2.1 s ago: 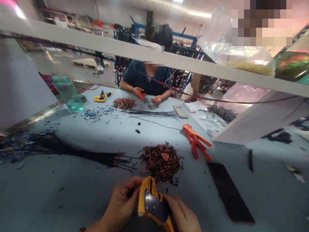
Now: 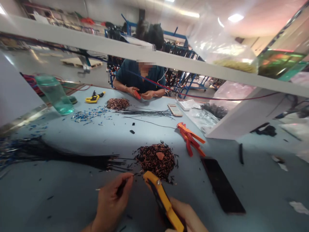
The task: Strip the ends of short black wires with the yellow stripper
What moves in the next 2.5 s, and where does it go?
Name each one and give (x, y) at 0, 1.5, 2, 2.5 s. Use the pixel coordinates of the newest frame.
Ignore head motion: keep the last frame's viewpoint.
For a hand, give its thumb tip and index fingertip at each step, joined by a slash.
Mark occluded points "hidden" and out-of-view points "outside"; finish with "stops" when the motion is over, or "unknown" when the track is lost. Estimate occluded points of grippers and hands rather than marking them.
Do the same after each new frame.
yellow and black wire stripper: (162, 197) (159, 215) stops
short black wire: (124, 182) (132, 204) stops
right hand: outside/(160, 196) (160, 211)/(156, 215) (166, 225)/(165, 225) (168, 218)/(168, 222)

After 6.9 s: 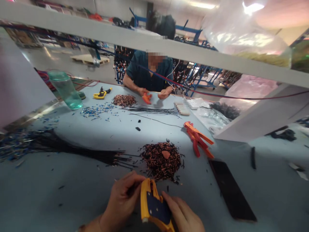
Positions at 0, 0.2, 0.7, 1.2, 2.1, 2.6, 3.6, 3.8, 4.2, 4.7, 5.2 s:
yellow and black wire stripper: (155, 208) (154, 210) (166, 200) (154, 201) (155, 196) (158, 190) (165, 219) stops
short black wire: (130, 188) (130, 187) (135, 186) (133, 194) (134, 195) (136, 191) (143, 186) (144, 194) (148, 199) (153, 198) (140, 178)
left hand: (145, 182)/(148, 188) (143, 179)/(146, 183) (145, 181)/(147, 187) (148, 190)/(153, 191) (150, 192)/(156, 196) (149, 188)/(153, 192) (148, 186)/(152, 188) (152, 200)/(157, 202) (155, 207)/(159, 208) (149, 200)/(157, 199) (142, 178)/(145, 179)
right hand: (164, 226)/(160, 193) (163, 223)/(161, 192) (171, 229)/(160, 203) (160, 220)/(156, 185) (164, 215)/(158, 188) (163, 210)/(157, 195) (156, 212)/(150, 204) (169, 211)/(169, 192) (167, 211)/(166, 217) (171, 205)/(171, 215) (160, 215)/(153, 204)

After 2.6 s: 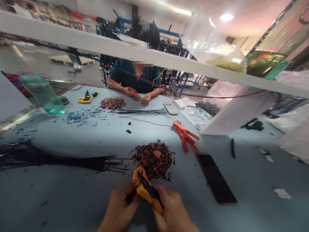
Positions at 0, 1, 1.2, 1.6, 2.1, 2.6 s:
yellow and black wire stripper: (148, 189) (153, 214) stops
short black wire: (128, 195) (135, 188) (137, 197) (140, 200) (146, 199) (132, 181)
left hand: (141, 190)/(146, 193) (140, 188)/(145, 189) (145, 201)/(150, 202) (148, 207)/(152, 208) (142, 201)/(150, 199) (134, 181)/(138, 181)
right hand: (157, 209)/(150, 195) (150, 212)/(144, 205) (161, 208)/(160, 190) (159, 209)/(159, 215) (164, 202)/(165, 212) (153, 214)/(146, 205)

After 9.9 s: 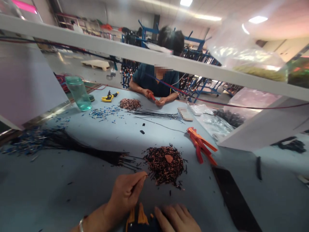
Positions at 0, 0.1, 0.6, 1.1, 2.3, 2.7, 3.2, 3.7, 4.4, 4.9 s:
yellow and black wire stripper: (157, 217) (145, 225) (155, 221) (155, 221) (155, 221) (155, 221) (155, 221) (155, 221) (221, 179) (276, 202)
short black wire: (142, 177) (144, 181) (160, 206) (161, 209) (160, 202) (146, 185) (142, 178) (141, 175) (138, 173) (143, 175)
left hand: (144, 178)/(148, 178) (147, 182)/(151, 182) (156, 210)/(161, 204) (157, 211)/(161, 213) (158, 208)/(163, 202) (147, 184)/(151, 187) (145, 178)/(148, 182) (143, 176)/(146, 176) (141, 172)/(144, 171) (143, 177)/(147, 175)

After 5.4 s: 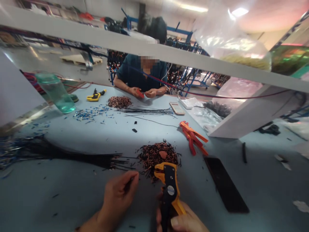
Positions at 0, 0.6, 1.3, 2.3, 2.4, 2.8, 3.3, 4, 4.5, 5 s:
yellow and black wire stripper: (170, 189) (154, 203) (154, 205) (154, 206) (154, 207) (155, 207) (156, 208) (154, 207) (141, 223) (166, 227)
short black wire: (130, 179) (130, 187) (131, 189) (131, 189) (132, 190) (133, 190) (134, 191) (132, 186) (134, 177) (138, 174)
left hand: (137, 175)/(139, 177) (140, 180)/(145, 184) (144, 185)/(150, 189) (146, 186)/(150, 193) (145, 185)/(150, 193) (146, 186)/(153, 193) (147, 188)/(153, 196) (144, 181)/(149, 187) (138, 176)/(143, 179) (145, 177)/(141, 175)
right hand: (173, 224)/(158, 198) (160, 229)/(154, 193) (165, 220)/(160, 190) (166, 216)/(163, 188) (166, 217)/(164, 188) (166, 216)/(165, 187) (165, 221)/(163, 190) (164, 217)/(163, 188) outside/(150, 200) outside/(173, 208)

